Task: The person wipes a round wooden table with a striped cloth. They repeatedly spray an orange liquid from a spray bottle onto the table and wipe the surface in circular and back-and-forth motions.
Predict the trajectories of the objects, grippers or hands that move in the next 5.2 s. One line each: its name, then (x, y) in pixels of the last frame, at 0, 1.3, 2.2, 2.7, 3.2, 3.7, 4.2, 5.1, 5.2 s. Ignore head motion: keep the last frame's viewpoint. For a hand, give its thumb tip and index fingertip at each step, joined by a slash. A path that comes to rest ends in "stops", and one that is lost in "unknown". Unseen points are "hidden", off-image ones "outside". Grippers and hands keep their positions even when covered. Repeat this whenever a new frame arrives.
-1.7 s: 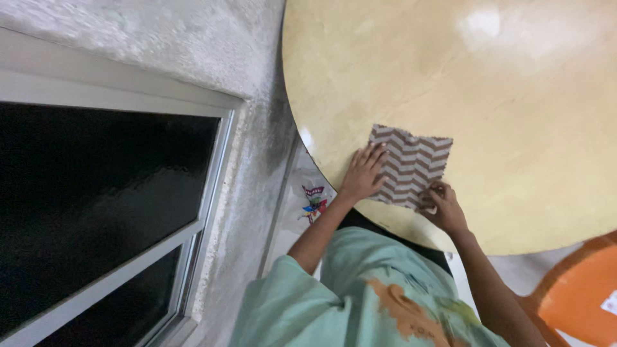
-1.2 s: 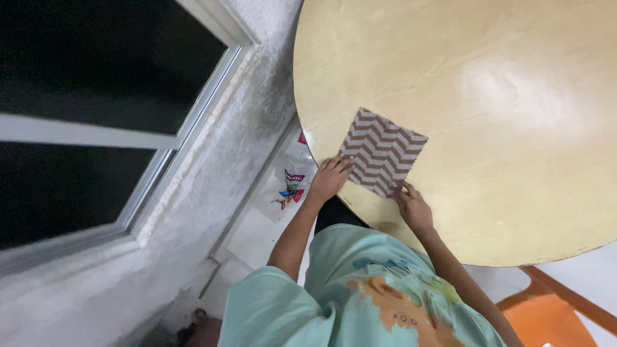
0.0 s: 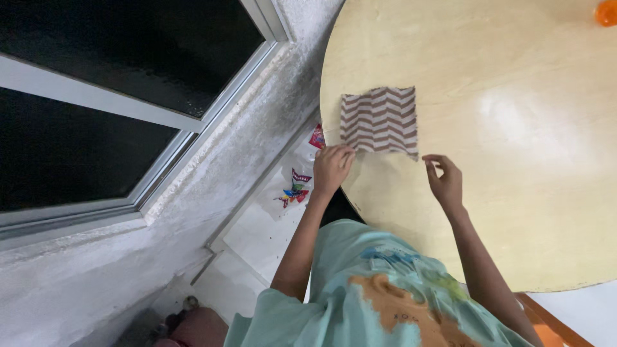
brown and white chevron cloth: (380, 121) (407, 132) (407, 132) (390, 150) (468, 165) (402, 109) (444, 196) (469, 138) (470, 145)
left hand: (353, 156)/(350, 150) (377, 179)/(372, 159) (387, 169)/(378, 153) (381, 151)/(371, 131) (464, 167)/(469, 144) (397, 108)/(391, 85) (430, 210)/(433, 185) (466, 129)/(462, 109) (465, 142)/(461, 119)
right hand: (426, 162)/(425, 157) (445, 188)/(449, 168) (439, 182)/(445, 161) (387, 153)/(388, 135) (464, 170)/(474, 154) (404, 117)/(407, 95) (453, 215)/(453, 195) (480, 149)/(482, 128) (484, 159)/(489, 136)

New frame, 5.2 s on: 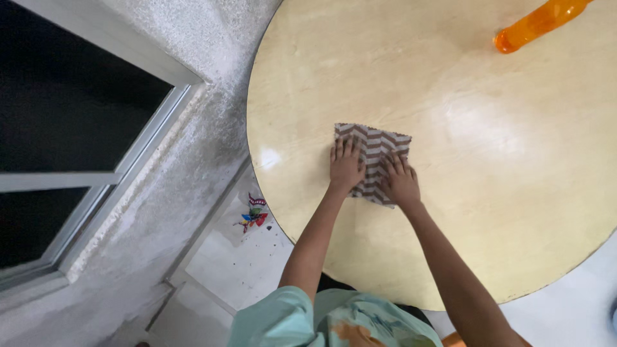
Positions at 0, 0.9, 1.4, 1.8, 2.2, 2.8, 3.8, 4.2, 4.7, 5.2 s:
brown and white chevron cloth: (372, 164) (398, 188) (411, 161) (459, 92) (460, 64) (457, 53) (454, 51) (451, 54) (451, 47) (535, 98)
left hand: (365, 161)/(360, 139) (395, 220)/(391, 209) (415, 160)/(408, 139) (464, 92)/(458, 69) (467, 58)/(455, 38) (464, 50)/(453, 30) (461, 42)/(452, 21) (458, 44)/(447, 23) (458, 41)/(448, 19) (556, 92)/(545, 67)
right hand: (382, 178)/(386, 156) (436, 221)/(434, 201) (424, 165)/(423, 146) (472, 91)/(474, 72) (477, 57)/(479, 38) (478, 48)/(479, 32) (473, 45)/(476, 27) (471, 46)/(473, 29) (467, 46)/(471, 26) (569, 92)/(565, 71)

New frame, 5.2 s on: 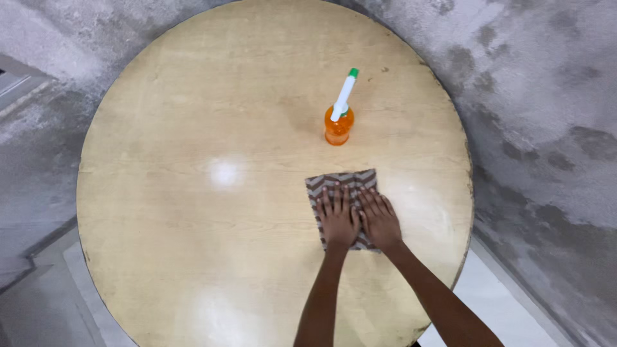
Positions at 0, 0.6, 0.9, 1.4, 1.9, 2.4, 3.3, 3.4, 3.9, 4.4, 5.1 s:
brown and white chevron cloth: (345, 209) (461, 194) (467, 123) (428, 47) (489, 167) (484, 164) (464, 136) (475, 168) (446, 214) (447, 201) (451, 182)
orange spray bottle: (338, 120) (338, 120) (338, 120) (338, 120) (338, 120) (338, 120) (338, 120) (338, 120) (338, 120) (338, 120) (365, 206)
left hand: (355, 209)/(346, 185) (457, 187)/(460, 165) (462, 119)/(461, 97) (428, 43)/(422, 25) (485, 165)/(477, 145) (479, 161)/(471, 142) (456, 136)/(441, 120) (468, 168)/(454, 150) (436, 213)/(422, 197) (431, 198)/(413, 180) (441, 191)/(425, 174)
right hand: (363, 212)/(362, 192) (460, 182)/(465, 163) (464, 112)/(465, 93) (432, 39)/(426, 26) (491, 164)/(485, 144) (482, 161)/(477, 142) (460, 131)/(449, 114) (471, 163)/(460, 144) (438, 211)/(426, 192) (428, 174)/(439, 129) (369, 226)/(359, 184)

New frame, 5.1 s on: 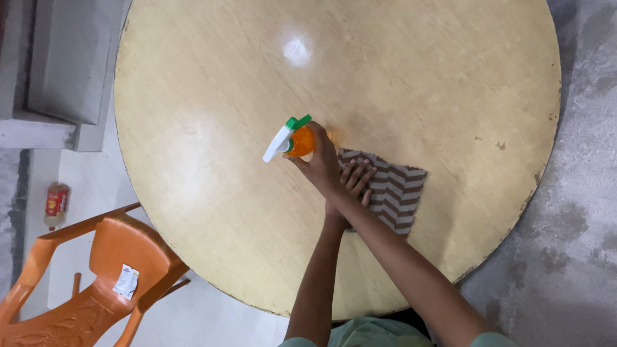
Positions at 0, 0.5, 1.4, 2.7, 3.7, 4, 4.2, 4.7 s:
brown and white chevron cloth: (383, 193) (396, 210) (426, 41) (502, 118) (490, 137) (471, 12) (439, 61) (458, 222)
orange spray bottle: (300, 141) (326, 146) stops
left hand: (370, 191)/(374, 168) (390, 196)/(391, 174) (415, 43)/(407, 20) (495, 112)/(487, 87) (477, 137)/(476, 111) (456, 12)/outside (427, 61)/(421, 36) (445, 222)/(447, 199)
right hand: (284, 156)/(309, 121) (392, 202)/(395, 188) (416, 39)/(416, 20) (501, 108)/(507, 89) (480, 135)/(489, 112) (464, 3)/outside (433, 57)/(436, 36) (450, 220)/(456, 201)

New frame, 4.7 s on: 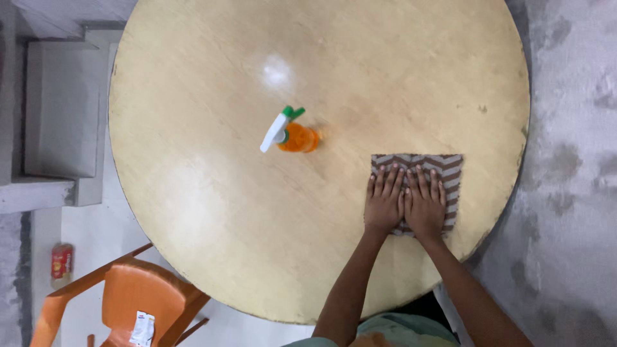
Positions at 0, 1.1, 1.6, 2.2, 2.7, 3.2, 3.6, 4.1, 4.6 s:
brown and white chevron cloth: (415, 193) (302, 189) (277, 250) (213, 182) (252, 234) (223, 150) (180, 179) (202, 188) (224, 168)
left hand: (403, 195)/(400, 172) (287, 204)/(276, 189) (255, 261)/(244, 248) (177, 186)/(169, 171) (222, 234)/(219, 217) (181, 146)/(180, 129) (150, 178)/(147, 162) (170, 192)/(170, 170) (177, 180)/(184, 174)
right hand: (407, 193)/(409, 173) (290, 197)/(283, 182) (259, 260)/(253, 245) (177, 186)/(181, 169) (228, 234)/(229, 217) (186, 146)/(192, 131) (151, 179)/(152, 164) (181, 193)/(182, 176) (194, 199)/(192, 191)

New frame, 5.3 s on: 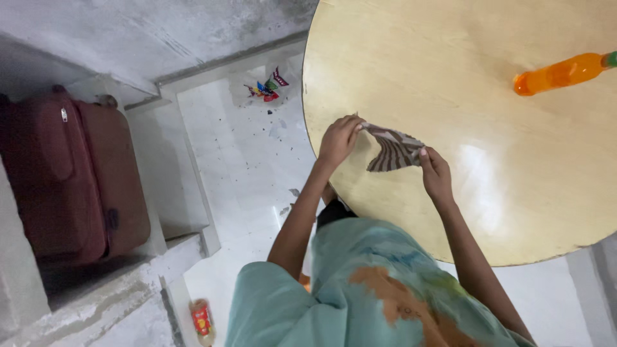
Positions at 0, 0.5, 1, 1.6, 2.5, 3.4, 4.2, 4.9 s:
brown and white chevron cloth: (393, 148) (370, 97) outside outside outside outside outside outside
left hand: (358, 125)/(360, 121) (354, 50)/(357, 47) outside (360, 28)/(365, 25) outside outside outside outside
right hand: (421, 152)/(414, 155) (412, 85)/(412, 84) outside (392, 54)/(394, 54) outside outside outside (510, 40)/(534, 56)

